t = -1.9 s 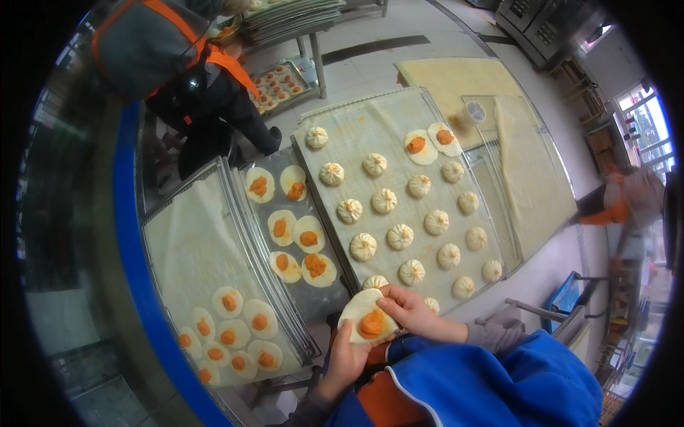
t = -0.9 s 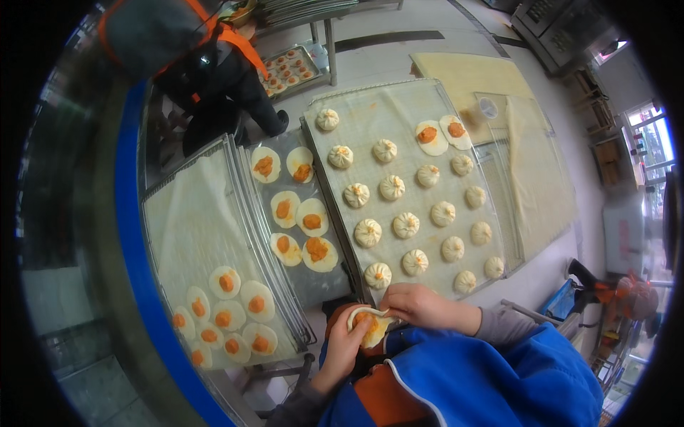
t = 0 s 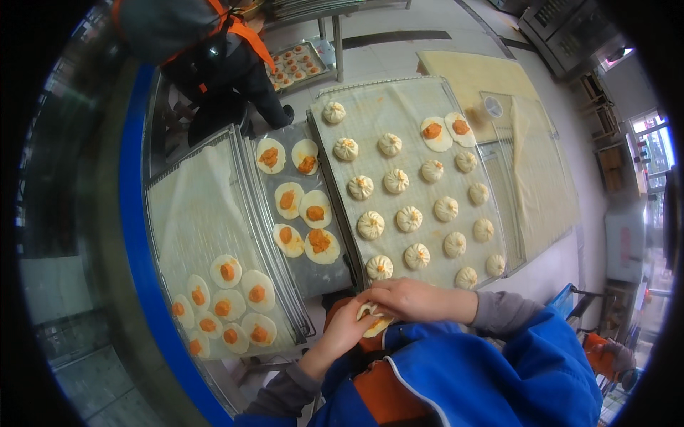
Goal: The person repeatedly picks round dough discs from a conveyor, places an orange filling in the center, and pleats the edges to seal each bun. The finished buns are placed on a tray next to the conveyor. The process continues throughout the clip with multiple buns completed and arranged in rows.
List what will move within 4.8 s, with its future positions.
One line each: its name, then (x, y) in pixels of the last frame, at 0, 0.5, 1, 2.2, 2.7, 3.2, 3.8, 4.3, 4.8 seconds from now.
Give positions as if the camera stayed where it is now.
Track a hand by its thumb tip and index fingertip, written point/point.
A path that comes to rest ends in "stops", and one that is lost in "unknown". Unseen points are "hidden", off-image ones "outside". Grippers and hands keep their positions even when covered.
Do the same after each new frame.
dough bun with orange filling: (373, 319) (372, 316) (374, 315) (364, 311) (357, 304) (355, 304) (359, 296) stops
left hand: (374, 310)/(372, 292) (368, 309)/(374, 301) (368, 305)/(373, 291) (361, 302)/(359, 278) (354, 301)/(350, 276) (347, 305)/(348, 281) (335, 280)/(357, 275) (340, 276)/(361, 277) (328, 285)/(355, 278)
right hand: (381, 312)/(375, 305) (378, 310)/(372, 301) (376, 307)/(370, 300) (374, 305)/(360, 296) (368, 306)/(359, 296) (369, 307)/(356, 298) (370, 297)/(365, 286) stops

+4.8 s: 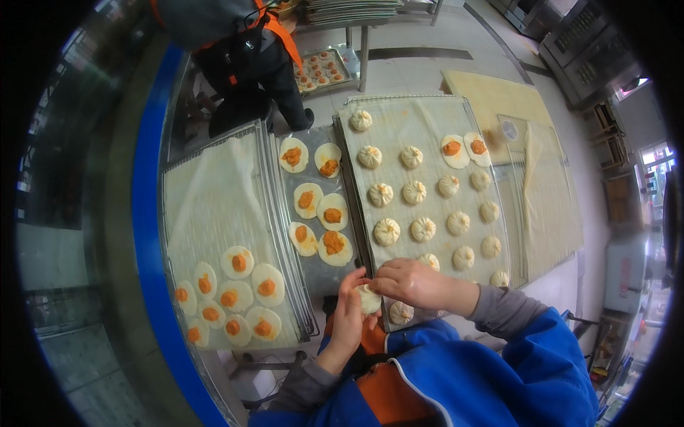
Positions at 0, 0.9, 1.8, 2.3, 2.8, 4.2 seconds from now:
dough bun with orange filling: (368, 299) (356, 314) (367, 294) (404, 244) (404, 261) (422, 233)
left hand: (342, 284)/(368, 280) (338, 285)/(373, 305) (340, 270)/(372, 277) (383, 219)/(408, 234) (379, 239)/(402, 249) (380, 225)/(417, 227)
right hand: (386, 296)/(374, 285) (375, 314)/(362, 305) (382, 299)/(370, 288) (445, 206)/(440, 189) (455, 152)/(454, 151) (432, 252)/(432, 235)

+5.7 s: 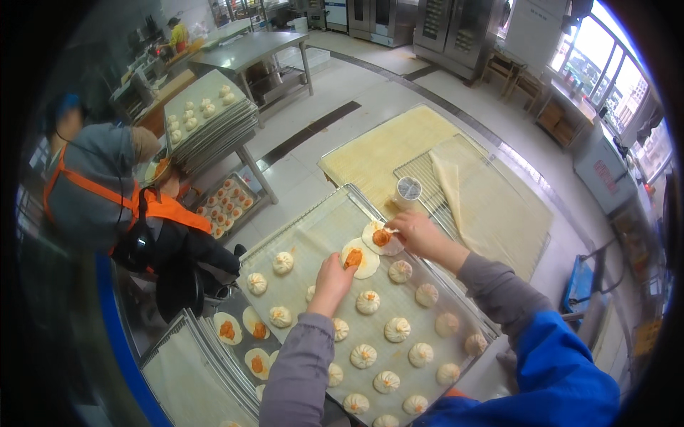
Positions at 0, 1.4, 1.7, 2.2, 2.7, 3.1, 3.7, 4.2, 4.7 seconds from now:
dough bun with orange filling: (359, 258) (340, 271) (341, 312) (343, 412) outside outside outside outside outside
left hand: (354, 269)/(338, 257) (348, 274)/(336, 259) (321, 318)/(322, 287) (330, 408)/(335, 394) outside/(349, 426) outside outside/(362, 426) outside outside/(354, 423)
right hand: (396, 241)/(386, 232) (351, 251)/(346, 245) (356, 299)/(352, 297) (356, 402)/(353, 396) outside outside outside outside outside

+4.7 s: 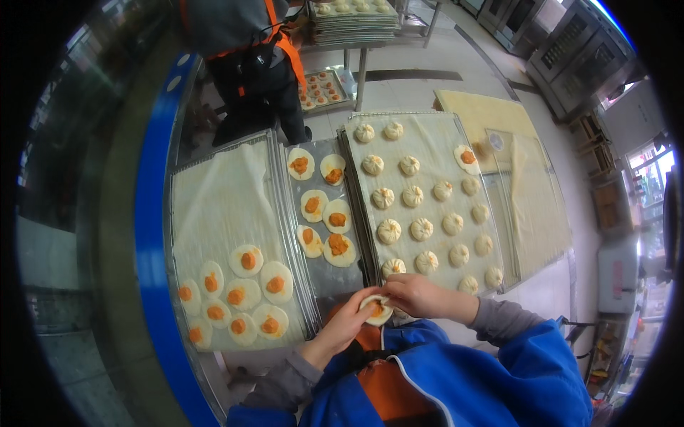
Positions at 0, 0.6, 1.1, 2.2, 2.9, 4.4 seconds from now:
dough bun with orange filling: (376, 310) (366, 308) (364, 320) (393, 299) (397, 297) (384, 296)
left hand: (374, 304)/(380, 292) (363, 305)/(367, 287) (359, 316)/(369, 299) (370, 275)/(392, 279) (371, 276)/(398, 280) (358, 285)/(381, 280)
right hand: (389, 308)/(383, 299) (378, 307)/(371, 297) (373, 324)/(366, 314) (408, 293)/(398, 286) (409, 291)/(407, 284) (396, 296)/(394, 288)

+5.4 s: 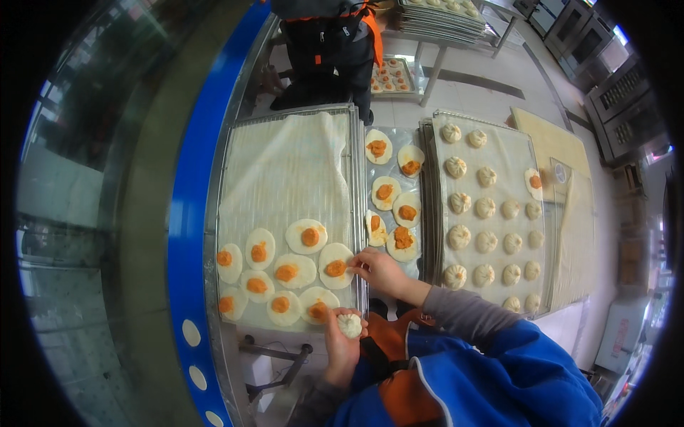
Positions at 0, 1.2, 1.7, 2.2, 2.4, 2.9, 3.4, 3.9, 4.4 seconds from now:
dough bun with orange filling: (349, 325) (343, 321) (346, 315) (405, 305) (434, 296) (509, 214) (509, 177) stops
left hand: (325, 309)/(345, 312) (319, 308)/(338, 310) (321, 302)/(342, 302) (377, 292)/(400, 293) (405, 282)/(426, 285) (473, 218)/(469, 216) (510, 199)/(507, 193) (517, 190)/(513, 174) (530, 193)/(531, 176)
right hand: (354, 271)/(354, 267) (348, 269)/(348, 264) (360, 287)/(358, 289) (426, 313)/(421, 300) (453, 308)/(449, 296) (502, 230)/(504, 195) (526, 184)/(526, 175) (523, 195)/(524, 192) (527, 196)/(527, 189)

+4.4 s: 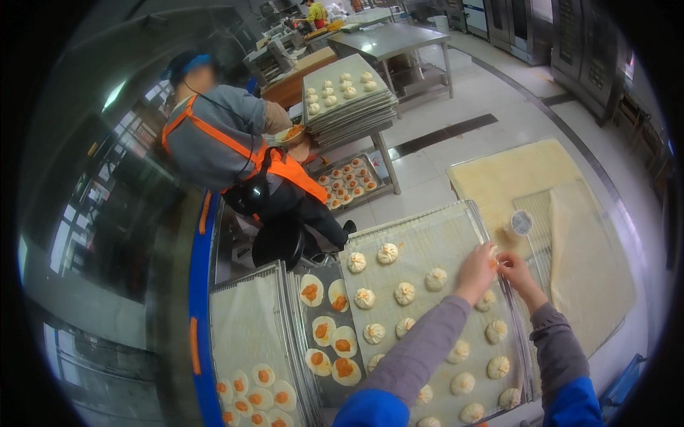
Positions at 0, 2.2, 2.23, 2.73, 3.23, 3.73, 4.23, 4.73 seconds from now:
dough bun with orange filling: (495, 262) outside outside outside outside stops
left hand: (493, 265)/(489, 245) outside outside outside outside/(380, 422) outside/(379, 424) outside/(378, 418) outside/(383, 420)
right hand: (495, 266)/(496, 256) outside outside outside outside outside outside outside

